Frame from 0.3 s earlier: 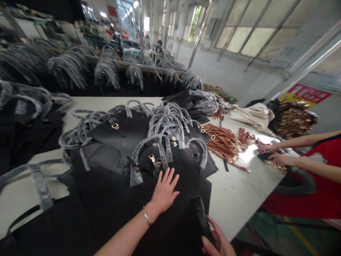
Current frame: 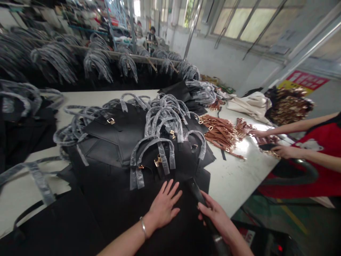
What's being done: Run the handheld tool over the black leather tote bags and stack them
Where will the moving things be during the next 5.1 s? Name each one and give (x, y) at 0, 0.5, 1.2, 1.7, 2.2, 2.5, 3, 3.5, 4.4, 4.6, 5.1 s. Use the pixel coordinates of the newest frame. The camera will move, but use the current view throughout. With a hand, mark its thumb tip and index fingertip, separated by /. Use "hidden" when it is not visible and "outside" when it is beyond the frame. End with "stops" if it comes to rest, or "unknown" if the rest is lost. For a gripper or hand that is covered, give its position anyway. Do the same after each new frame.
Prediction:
black handheld trimmer tool with hose: (202, 203) (206, 204) (195, 204) (196, 194) (193, 188) (187, 210) (174, 213) (174, 207) (175, 207) (171, 208) (145, 212)
black leather tote panel with wrapped handle: (163, 222) (163, 222) (163, 222) (163, 222) (163, 222) (163, 222) (163, 222) (163, 222) (157, 233) (152, 233) (153, 231)
left hand: (180, 210)/(183, 192) (177, 219)/(185, 201) (178, 217)/(181, 202) (177, 215)/(182, 204) (175, 214)/(181, 204) (168, 229)/(176, 218) (166, 238)/(175, 224) (150, 212)/(152, 201) (154, 185)/(154, 194) (142, 198)/(143, 192) (133, 205)/(136, 197)
right hand: (198, 202)/(198, 191) (198, 191)/(194, 188) (191, 203)/(189, 193) (191, 190)/(189, 183) (189, 187)/(190, 178) (187, 221)/(185, 206) (174, 220)/(172, 203) (173, 218)/(174, 199) (173, 214)/(172, 197) (172, 219)/(171, 201) (145, 223)/(148, 202)

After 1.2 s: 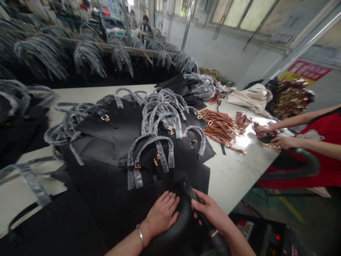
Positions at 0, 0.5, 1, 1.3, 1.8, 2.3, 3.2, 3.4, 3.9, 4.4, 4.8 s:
black handheld trimmer tool with hose: (195, 201) (196, 190) (193, 184) (186, 207) (174, 211) (173, 205) (174, 205) (169, 206) (142, 212) (147, 198) (141, 201)
black leather tote panel with wrapped handle: (160, 222) (160, 222) (160, 222) (160, 222) (160, 222) (160, 222) (155, 233) (149, 233) (150, 232) (150, 230) (148, 231)
left hand: (178, 214)/(181, 199) (177, 212)/(182, 200) (175, 210)/(180, 201) (168, 226)/(176, 214) (166, 235)/(175, 221) (149, 210)/(151, 198) (152, 183)/(152, 192) (140, 197)/(141, 191) (131, 205)/(134, 195) (130, 203)/(130, 193) (128, 203)/(131, 195)
right hand: (191, 200)/(188, 190) (190, 186)/(188, 180) (188, 184)/(189, 175) (187, 218)/(185, 202) (173, 218)/(171, 201) (172, 216)/(173, 197) (171, 212)/(171, 194) (171, 218)/(170, 198) (142, 223)/(146, 201) (144, 208)/(147, 191) (137, 209)/(142, 192)

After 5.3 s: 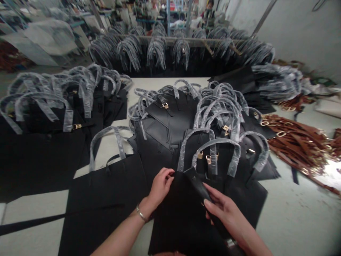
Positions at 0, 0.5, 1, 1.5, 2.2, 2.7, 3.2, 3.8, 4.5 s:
black handheld trimmer tool with hose: (202, 192) (193, 204) (193, 203) (195, 204) (201, 188) (254, 213) (268, 224) (291, 246) outside
black leather tote panel with wrapped handle: (205, 219) (204, 218) (205, 215) (206, 215) (205, 216) (209, 223) (210, 223) (209, 213) (209, 210)
left hand: (173, 177)/(175, 173) (177, 176)/(175, 176) (173, 167)/(172, 164) (177, 183)/(176, 175) (179, 183)/(178, 174) (191, 193)/(200, 188) (213, 220)/(226, 211) (220, 196)/(226, 184) (222, 190)/(225, 176)
right hand: (202, 197)/(200, 184) (195, 214)/(192, 197) (195, 214)/(192, 196) (200, 218)/(194, 198) (200, 195)/(198, 180) (257, 218)/(251, 205) (267, 214)/(259, 209) (300, 254)/(289, 234) outside/(288, 243)

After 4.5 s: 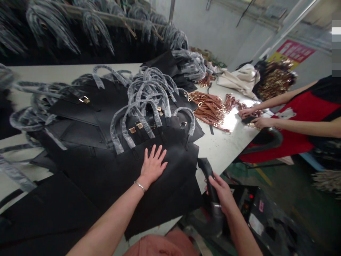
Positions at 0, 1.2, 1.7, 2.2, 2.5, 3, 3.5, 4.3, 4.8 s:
black handheld trimmer tool with hose: (210, 179) (167, 193) (150, 172) (149, 165) (151, 168) (154, 164) (136, 175) (169, 173) (170, 175)
left hand: (167, 162)/(167, 151) (121, 171)/(114, 164) (126, 165)/(126, 163) (134, 171)/(137, 154) (135, 173)/(138, 156) (136, 172)/(135, 161) (135, 178)/(138, 173) (136, 161)/(136, 153) (148, 140)/(149, 139)
right hand: (209, 178)/(209, 173) (168, 203)/(169, 187) (146, 173)/(149, 164) (150, 167)/(151, 160) (151, 169)/(153, 161) (153, 168)/(156, 159) (133, 183)/(138, 170) (169, 176)/(171, 167) (171, 179)/(172, 169)

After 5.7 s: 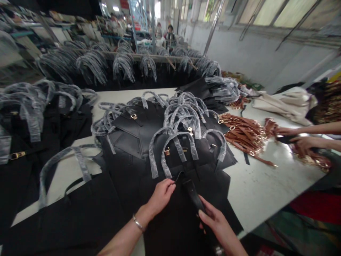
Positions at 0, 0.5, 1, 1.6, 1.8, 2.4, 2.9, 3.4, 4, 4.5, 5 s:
black handheld trimmer tool with hose: (196, 201) (197, 204) (195, 195) (203, 210) (195, 212) (213, 198) (223, 187) (226, 179) (246, 215) (246, 222) (217, 205)
black leather tote panel with wrapped handle: (189, 215) (192, 215) (191, 214) (190, 213) (191, 216) (190, 215) (191, 210) (187, 211) (179, 228) (187, 215) (185, 214)
right hand: (199, 208)/(198, 196) (204, 217)/(196, 199) (202, 217)/(190, 198) (210, 222)/(206, 205) (201, 222)/(198, 205) (211, 200)/(213, 191) (218, 176)/(216, 173) (223, 173)/(224, 168) (249, 217)/(248, 205) (249, 231)/(246, 212) (213, 197)/(211, 190)

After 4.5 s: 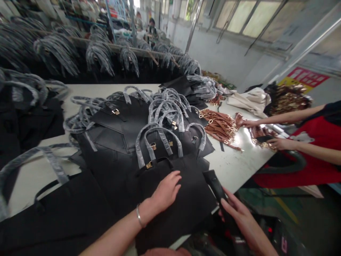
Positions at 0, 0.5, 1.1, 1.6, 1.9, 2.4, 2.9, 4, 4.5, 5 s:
black handheld trimmer tool with hose: (220, 193) (198, 185) (186, 185) (179, 189) (168, 191) (167, 194) (233, 201) hidden hidden hidden
black leather tote panel with wrapped handle: (173, 199) (172, 200) (173, 199) (173, 199) (173, 199) (173, 199) (174, 199) (177, 193) (122, 226) (31, 255)
left hand: (179, 184)/(182, 178) (171, 197)/(177, 188) (172, 198)/(178, 189) (173, 207)/(178, 200) (173, 211)/(173, 209) (173, 212)/(175, 208) (160, 182)/(159, 173) (158, 182)/(152, 179) (81, 203)/(95, 190) (56, 203)/(56, 197)
right hand: (220, 198)/(220, 187) (195, 179)/(194, 175) (186, 186)/(185, 179) (182, 192)/(180, 184) (171, 197)/(168, 185) (168, 202)/(164, 187) (229, 207)/(231, 197) unknown

